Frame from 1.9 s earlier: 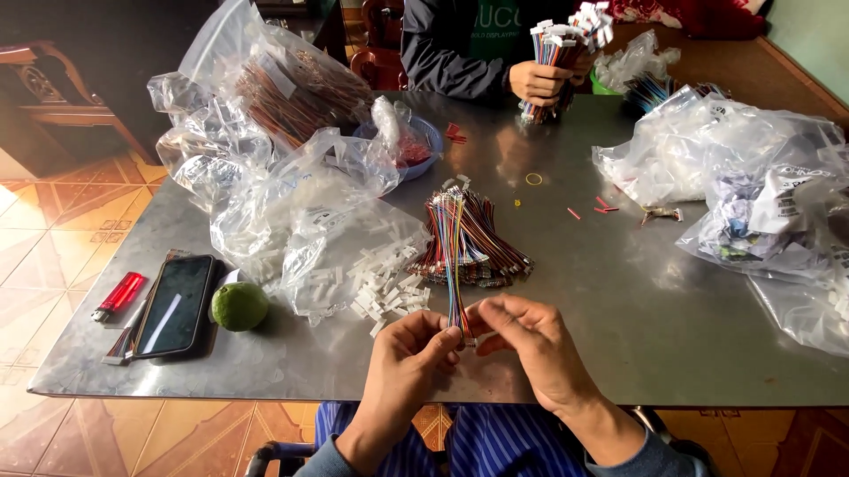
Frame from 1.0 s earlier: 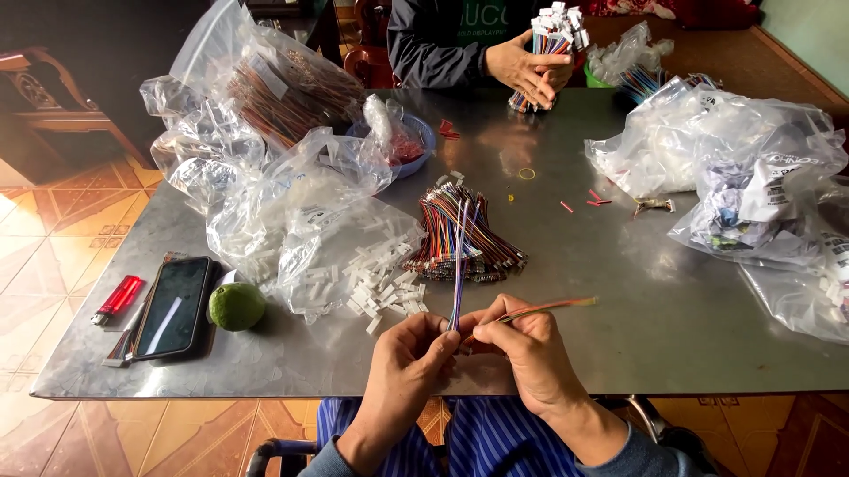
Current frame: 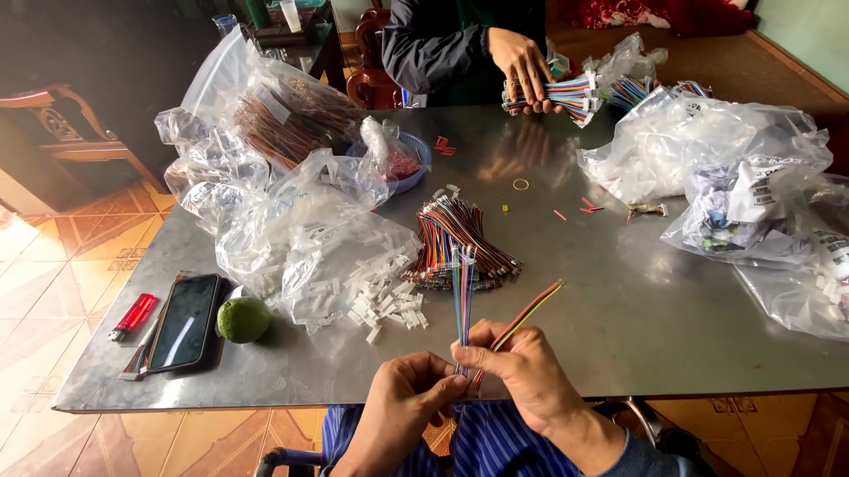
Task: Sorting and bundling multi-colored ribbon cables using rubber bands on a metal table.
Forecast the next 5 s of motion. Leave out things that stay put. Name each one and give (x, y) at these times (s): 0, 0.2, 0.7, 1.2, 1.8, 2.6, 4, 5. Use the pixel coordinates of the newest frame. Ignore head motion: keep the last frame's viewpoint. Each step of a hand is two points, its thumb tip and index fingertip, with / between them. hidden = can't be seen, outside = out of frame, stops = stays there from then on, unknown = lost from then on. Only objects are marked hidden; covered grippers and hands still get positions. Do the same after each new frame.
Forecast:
multi-colored ribbon cable: (479, 331) (485, 343) (488, 375) (490, 398) (501, 393) (471, 357) (487, 327) (483, 325)
left hand: (465, 377)/(459, 389) (478, 400)/(467, 409) (469, 388)/(461, 387) (460, 343)/(455, 350) (462, 341)/(456, 349) (446, 336)/(435, 351) (448, 323)/(455, 313) (446, 325)/(454, 313)
right hand: (452, 353)/(465, 362) (466, 333)/(471, 337) (460, 344)/(474, 351) (450, 360)/(467, 372) (455, 360)/(472, 371) (452, 343)/(457, 357) (468, 330)/(470, 345) (464, 333)/(476, 354)

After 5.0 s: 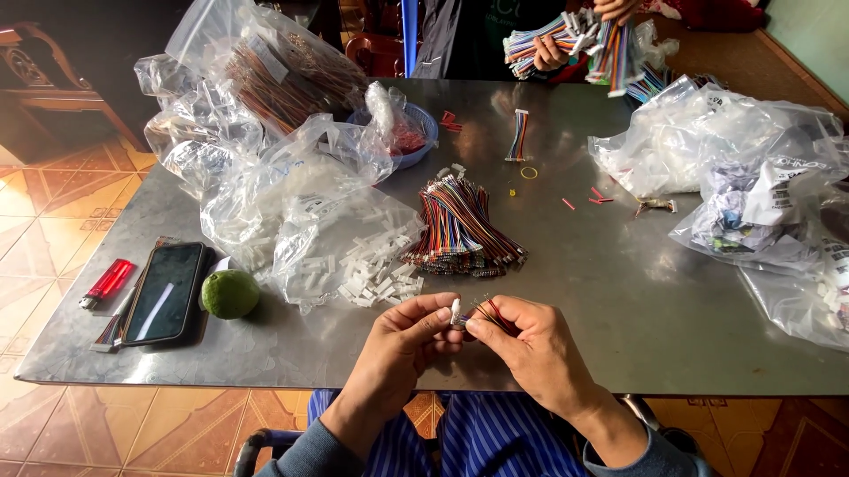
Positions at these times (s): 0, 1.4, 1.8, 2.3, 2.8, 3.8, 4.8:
multi-colored ribbon cable: (491, 315) (489, 320) (483, 318) (487, 312) (489, 314) (482, 325) (477, 329)
left hand: (450, 313)/(458, 300) (450, 321)/(457, 303) (448, 318)/(455, 303) (447, 316)/(454, 298) (448, 317)/(455, 301) (442, 311)/(451, 299) (447, 306)/(450, 335)
right hand: (470, 322)/(482, 345) (467, 323)/(483, 346) (462, 321)/(479, 343) (464, 328)/(474, 341) (463, 320)/(465, 334) stops

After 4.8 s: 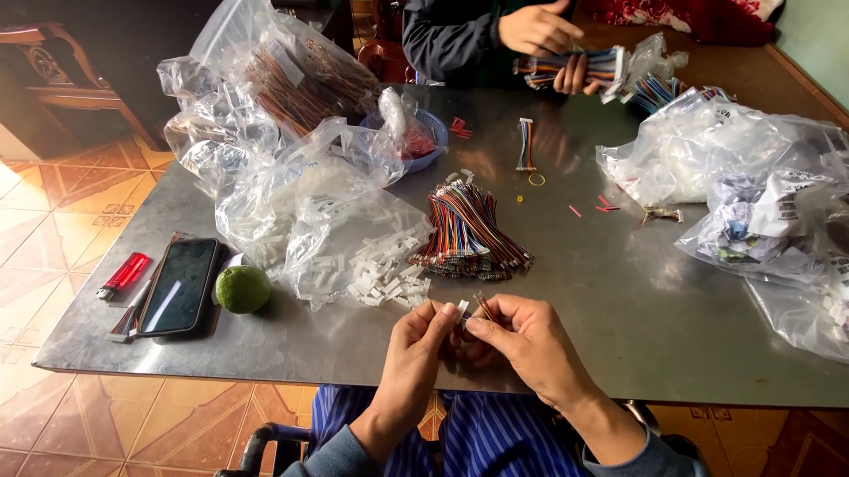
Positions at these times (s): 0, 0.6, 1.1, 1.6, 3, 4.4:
multi-colored ribbon cable: (483, 329) (505, 345) (472, 318) (477, 327) (482, 345) (510, 399)
small white plastic connector: (462, 310) (481, 280) (447, 233) (461, 239) (459, 271) (444, 384)
left hand: (454, 306)/(456, 334) (465, 320)/(476, 318) (487, 367)/(481, 383) (489, 376)/(467, 396) (493, 412)/(481, 418) (473, 336)/(464, 340)
right hand: (466, 322)/(472, 337) (483, 300)/(480, 310) (477, 354)/(468, 342) (479, 354)/(480, 354) (493, 324)/(489, 325) (477, 341)/(479, 355)

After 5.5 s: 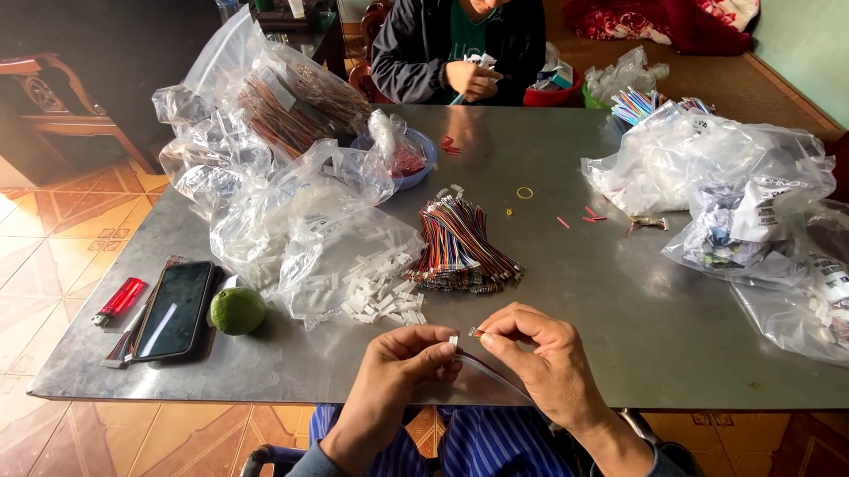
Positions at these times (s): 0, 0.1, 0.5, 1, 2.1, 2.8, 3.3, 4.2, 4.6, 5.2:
multi-colored ribbon cable: (507, 379) (503, 377) (510, 402) (513, 403) (497, 376) (499, 376) (495, 369) (486, 370) (483, 367) (483, 382)
left hand: (454, 349)/(456, 340) (455, 344)/(460, 334) (452, 341)/(459, 334) (453, 341)/(462, 335) (460, 347)/(461, 334) (461, 346)/(461, 335) (459, 344)/(460, 333) (455, 332)/(463, 350) (458, 336)/(459, 353) (450, 331)/(446, 351)
right hand: (486, 336)/(486, 352) (483, 337)/(478, 350) (476, 342)/(473, 354) (476, 343)/(472, 354) (477, 342)/(475, 357) (471, 347)/(470, 359) (473, 344)/(473, 356) (466, 342)/(462, 355) (468, 343)/(467, 357) (460, 349)/(459, 360)

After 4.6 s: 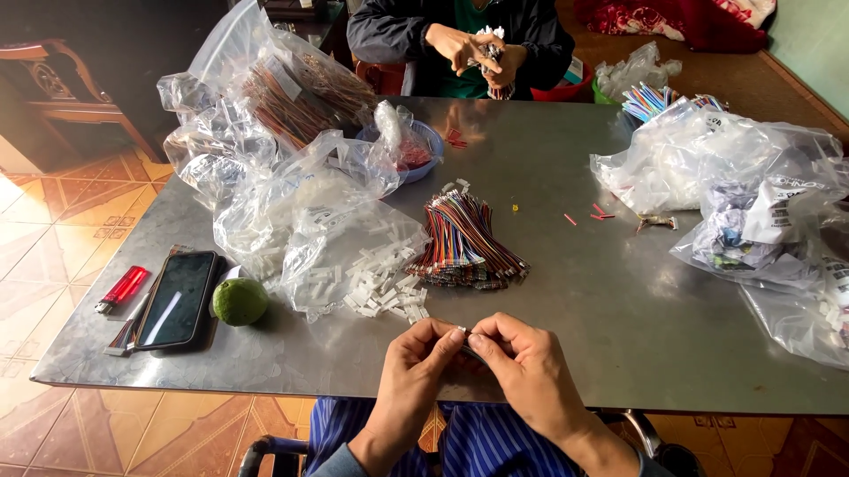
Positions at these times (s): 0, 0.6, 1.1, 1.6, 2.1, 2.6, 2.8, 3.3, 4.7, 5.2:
multi-colored ribbon cable: (487, 363) (485, 378) (497, 382) (482, 385) (484, 391) (484, 391) (480, 391) (478, 390) (483, 390) (531, 359)
small white plastic connector: (462, 331) (456, 330) (455, 326) (452, 325) (450, 326) (454, 327) (454, 328) (451, 325) (451, 326) (495, 294)
left hand: (462, 332)/(462, 349) (454, 326)/(449, 347) (445, 319)/(454, 331) (454, 336)/(456, 324) (459, 334)/(459, 326) (458, 341)/(462, 323) (458, 340)/(463, 325) (451, 334)/(459, 322) (452, 327)/(442, 343) (457, 334)/(460, 306)
right hand: (472, 339)/(470, 353) (464, 344)/(462, 355) (466, 342)/(467, 352) (463, 347)/(468, 365) (463, 351)/(465, 370) (465, 351)/(465, 360) (466, 347)/(465, 365) (469, 344)/(459, 360) (462, 358)/(470, 380) (506, 327)/(512, 326)

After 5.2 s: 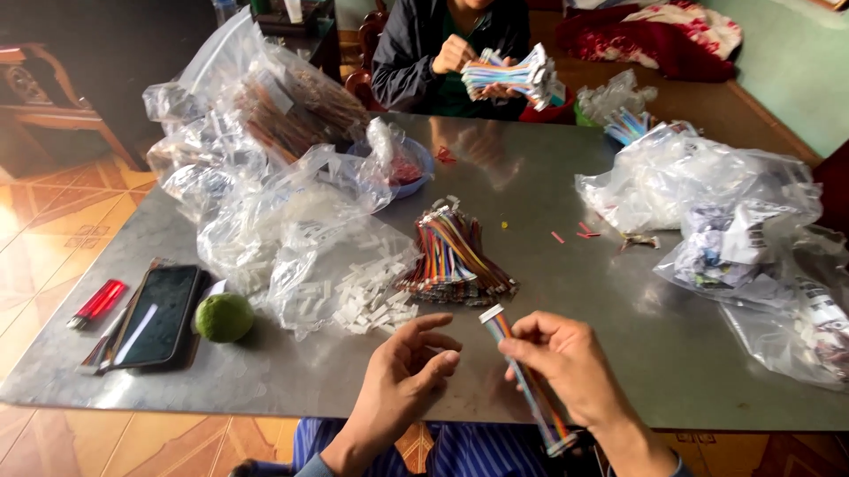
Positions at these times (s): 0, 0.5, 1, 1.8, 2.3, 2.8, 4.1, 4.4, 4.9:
multi-colored ribbon cable: (528, 380) (498, 416) (576, 349) (596, 341) (610, 336) stops
multi-colored ribbon cable: hidden hidden hidden (495, 243) (515, 316) (498, 338) (475, 334) (484, 331) (486, 333)
small white plastic connector: (491, 313) (453, 350) (542, 282) (559, 284) (569, 285) stops
left hand: (454, 353)/(455, 325) (456, 361)/(459, 342) (450, 349)/(456, 330) (451, 350)/(457, 347) (457, 358)/(454, 355) (469, 389)/(463, 374) (450, 368)/(455, 385) (459, 378)/(462, 392) (460, 382)/(465, 392)
right hand: (501, 347)/(507, 345) (464, 381)/(485, 393) (548, 313)/(549, 321) (514, 268)/(509, 263) (466, 348)/(462, 349) (469, 346)/(479, 366) (467, 369)/(462, 372) (453, 370)/(452, 373) (455, 375)/(453, 372)

